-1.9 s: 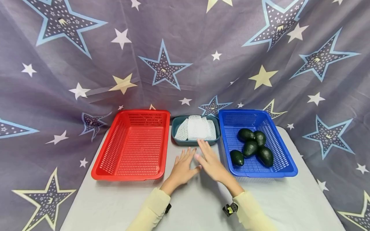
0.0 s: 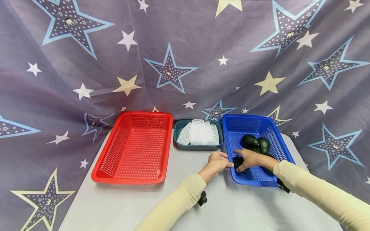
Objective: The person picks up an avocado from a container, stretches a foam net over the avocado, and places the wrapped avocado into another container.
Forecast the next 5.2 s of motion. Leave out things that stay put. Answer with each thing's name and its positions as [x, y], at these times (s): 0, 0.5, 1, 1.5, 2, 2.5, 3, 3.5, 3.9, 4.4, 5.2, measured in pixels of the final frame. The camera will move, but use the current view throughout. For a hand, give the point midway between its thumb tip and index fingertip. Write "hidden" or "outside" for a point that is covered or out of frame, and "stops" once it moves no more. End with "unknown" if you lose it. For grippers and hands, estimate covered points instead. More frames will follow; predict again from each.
dark green avocado: [238, 163] [237, 164] [237, 160] [239, 159] [242, 144] [231, 135] [213, 144] [207, 145] [202, 143] [202, 145] [197, 157]
left hand: [226, 161] [226, 161] [226, 162] [226, 161] [227, 162] [219, 155] [199, 138] [196, 139] [191, 138] [190, 141] [187, 153]
right hand: [230, 160] [230, 165] [229, 162] [233, 159] [234, 142] [225, 132] [207, 140] [201, 142] [204, 140] [204, 144] [200, 156]

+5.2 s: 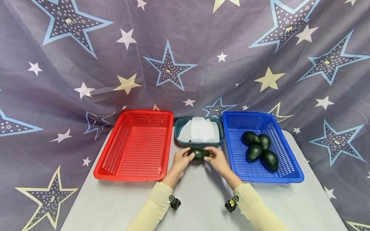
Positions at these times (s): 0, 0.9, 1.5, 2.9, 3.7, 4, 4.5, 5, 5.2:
dark green avocado: [198, 155] [197, 157] [197, 158] [197, 159] [195, 159] [195, 160] stops
white foam net sleeve: [201, 130] [201, 130] [201, 130] [201, 130] [196, 130] [195, 129] [194, 128] [198, 125] [198, 126]
left hand: [188, 150] [187, 153] [187, 153] [188, 155] [187, 155] [186, 156] [187, 155] [185, 150] [186, 143]
right hand: [200, 153] [199, 156] [199, 156] [199, 124] [195, 132] [196, 134] [197, 131] stops

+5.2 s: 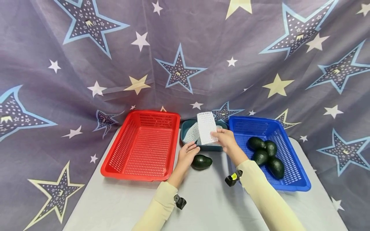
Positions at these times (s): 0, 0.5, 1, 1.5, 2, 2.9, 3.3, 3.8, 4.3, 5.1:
white foam net sleeve: [207, 128] [204, 139] [204, 142] [201, 143] [201, 148] [205, 148] [207, 150] [213, 154] [214, 158] [207, 158]
left hand: [192, 144] [197, 143] [197, 145] [196, 145] [199, 151] [199, 149] [199, 146] [200, 148] [201, 150] [192, 149]
right hand: [206, 132] [204, 142] [203, 147] [202, 144] [201, 147] [203, 148] [206, 147] [212, 152] [213, 156] [207, 157]

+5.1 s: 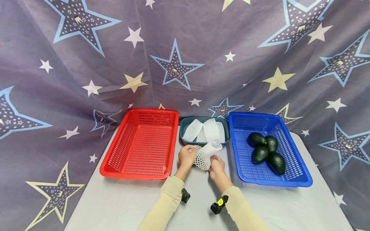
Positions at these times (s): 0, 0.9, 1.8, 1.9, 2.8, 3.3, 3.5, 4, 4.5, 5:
dark green avocado: [202, 161] [202, 161] [202, 161] [202, 161] [202, 161] [202, 161] [202, 161] [200, 161] [201, 157] [203, 147]
white foam net sleeve: [206, 155] [201, 153] [202, 157] [202, 157] [201, 157] [201, 157] [201, 157] [200, 157] [201, 155] [203, 145]
left hand: [191, 147] [187, 152] [189, 154] [188, 154] [187, 155] [187, 156] [187, 155] [188, 155] [191, 158] [192, 147]
right hand: [207, 154] [204, 151] [206, 154] [206, 154] [204, 155] [204, 156] [205, 157] [201, 159] [200, 159] [202, 149]

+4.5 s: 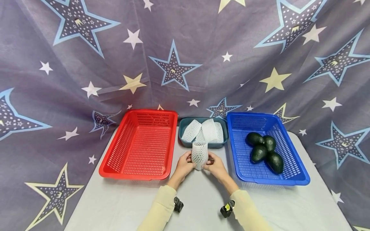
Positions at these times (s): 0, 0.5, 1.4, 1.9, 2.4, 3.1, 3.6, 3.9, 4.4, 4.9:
dark green avocado: [199, 157] [201, 146] [201, 141] [195, 137] [188, 132] [169, 122] [160, 120] [161, 125] [162, 132] [164, 133]
white foam net sleeve: [199, 155] [201, 145] [201, 139] [195, 134] [187, 129] [169, 120] [160, 119] [161, 124] [162, 130] [164, 132]
left hand: [190, 158] [191, 147] [191, 143] [190, 140] [185, 134] [165, 125] [156, 123] [157, 127] [162, 135] [163, 137]
right hand: [199, 159] [201, 149] [201, 146] [195, 142] [188, 138] [171, 148] [164, 157] stops

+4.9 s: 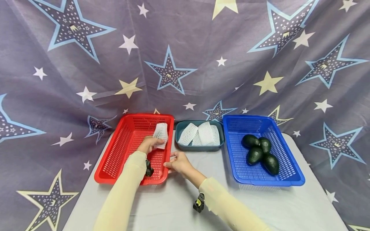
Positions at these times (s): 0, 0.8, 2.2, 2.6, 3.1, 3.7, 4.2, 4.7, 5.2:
dark green avocado: [250, 142] [250, 142] [250, 142] [250, 142] [250, 142] [248, 140] [247, 140] [243, 140] [241, 140]
left hand: [159, 140] [155, 138] [180, 129] [211, 143] [225, 154] [226, 157] stops
right hand: [161, 160] [161, 161] [196, 131] [225, 127] [239, 131] [242, 136] [241, 138] [238, 139] [237, 140]

